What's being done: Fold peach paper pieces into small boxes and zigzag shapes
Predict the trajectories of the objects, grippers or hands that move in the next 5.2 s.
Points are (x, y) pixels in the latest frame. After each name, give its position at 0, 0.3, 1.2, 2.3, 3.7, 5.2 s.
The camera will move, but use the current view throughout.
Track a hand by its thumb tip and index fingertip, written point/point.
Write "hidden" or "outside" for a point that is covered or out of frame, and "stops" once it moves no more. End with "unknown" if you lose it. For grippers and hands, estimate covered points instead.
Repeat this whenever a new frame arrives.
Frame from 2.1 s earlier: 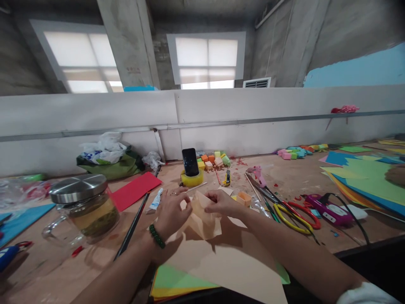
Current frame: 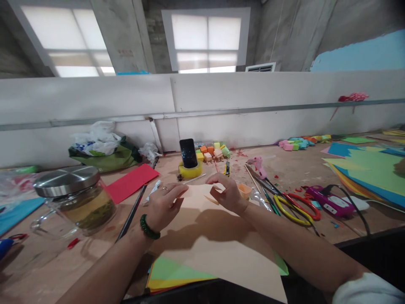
left hand: (180, 195)/(188, 192) (174, 195)/(179, 197) (179, 199)/(181, 207) (187, 199)/(189, 199) (187, 207)/(191, 205) (182, 207)/(187, 205)
right hand: (210, 189)/(209, 189) (212, 186)/(212, 192) (212, 188)/(214, 176) (207, 191)/(207, 195) (208, 203)/(202, 203) (212, 200)/(199, 203)

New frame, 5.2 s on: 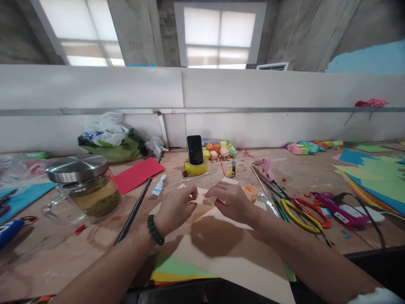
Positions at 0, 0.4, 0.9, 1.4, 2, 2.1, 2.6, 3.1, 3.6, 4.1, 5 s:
left hand: (188, 203)/(193, 201) (190, 196)/(196, 201) (196, 196)/(200, 200) (197, 196)/(204, 200) (192, 195)/(198, 201) (191, 194)/(196, 200) (192, 196)/(197, 200) (195, 199)/(198, 204) (192, 202)/(198, 205) (190, 201)/(197, 199) (198, 198)/(208, 197)
right hand: (219, 198)/(206, 200) (217, 202)/(212, 204) (208, 193)/(208, 195) (206, 195)/(206, 196) (208, 190)/(207, 190) (208, 189)/(208, 188) (208, 192)/(209, 197) (208, 194)/(208, 200) (206, 197)/(209, 203) (207, 196)/(208, 197) (206, 201)/(204, 200)

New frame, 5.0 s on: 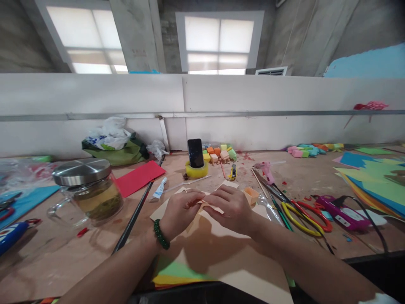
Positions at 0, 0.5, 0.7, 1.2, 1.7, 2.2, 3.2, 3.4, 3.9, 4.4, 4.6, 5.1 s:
small folded peach paper: (202, 208) (208, 211) (208, 210) (208, 207) (207, 201) (206, 204) (210, 192) (211, 190) (206, 193) (205, 195) (206, 196) (205, 210)
left hand: (198, 201)/(208, 200) (205, 204)/(205, 208) (205, 203)/(203, 209) (207, 206)/(204, 209) (209, 201)/(205, 206) (207, 202)/(205, 208) (192, 201)/(197, 185) (190, 199)/(194, 197) (193, 200)/(196, 200) (193, 200)/(198, 204) (194, 201)/(199, 207) (202, 198)/(195, 201)
right hand: (206, 203)/(204, 203) (210, 195)/(210, 178) (209, 197)/(208, 179) (211, 196)/(208, 177) (217, 188)/(219, 191) (213, 191)/(213, 192) (219, 190)/(216, 195) (222, 200)/(226, 194) (217, 195)/(218, 201) (210, 198)/(212, 203) (212, 199)/(212, 203) (212, 201)/(220, 203)

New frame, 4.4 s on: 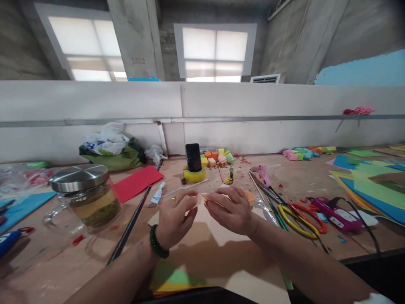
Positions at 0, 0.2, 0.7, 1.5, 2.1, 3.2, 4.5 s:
small folded peach paper: (202, 199) (204, 200) (203, 214) (201, 221) (201, 222) (202, 212) (201, 200)
left hand: (191, 204)/(196, 208) (192, 205)/(197, 211) (199, 202)/(193, 206) (197, 212)/(195, 213) (195, 214)/(187, 216) (196, 204)/(194, 217) (192, 198)/(198, 196)
right hand: (207, 202)/(209, 207) (210, 203)/(210, 207) (209, 205)/(218, 207) (206, 209)/(219, 212) (207, 212)/(213, 216) (207, 203)/(209, 206) (215, 203)/(209, 210)

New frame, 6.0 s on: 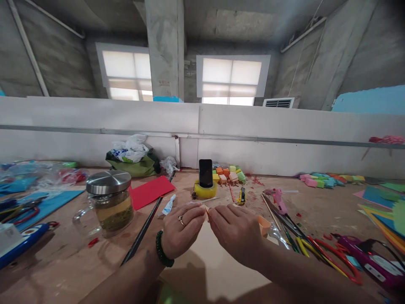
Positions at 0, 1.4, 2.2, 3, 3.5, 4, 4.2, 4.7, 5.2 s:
small folded peach paper: (206, 209) (208, 213) (206, 213) (210, 212) (210, 213) (210, 219) (208, 224) (206, 222) (203, 211)
left hand: (201, 215)/(206, 222) (204, 212)/(207, 215) (204, 208)/(203, 211) (209, 209)/(209, 211) (209, 210)/(209, 213) (210, 213)/(212, 215) (210, 215)/(214, 219) (204, 214)/(203, 222) (203, 207)/(202, 213)
right hand: (212, 213)/(212, 220) (214, 214)/(211, 219) (214, 197)/(214, 192) (209, 209)/(208, 205) (209, 206)/(213, 210) (210, 211)/(205, 192) (212, 213)/(208, 211) (207, 208)/(206, 201) (209, 208)/(210, 207)

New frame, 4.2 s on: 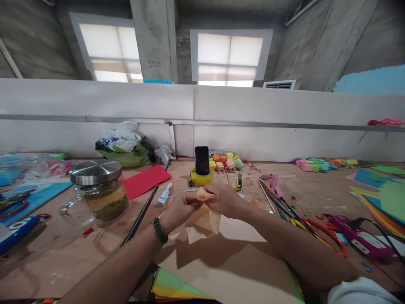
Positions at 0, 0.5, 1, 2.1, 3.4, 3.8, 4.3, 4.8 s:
small folded peach paper: (203, 211) (201, 209) (199, 198) (198, 197) (197, 195) (193, 186) (193, 189) (198, 189)
left hand: (205, 203)/(209, 206) (199, 201)/(199, 209) (198, 194)/(197, 200) (197, 193)/(193, 202) unknown
right hand: (207, 200)/(203, 198) (203, 195)/(202, 189) (204, 195)/(205, 194) (201, 194)/(205, 193) (202, 194)/(208, 195) (205, 191)/(210, 191) (203, 199)/(203, 197) (200, 193)/(202, 182)

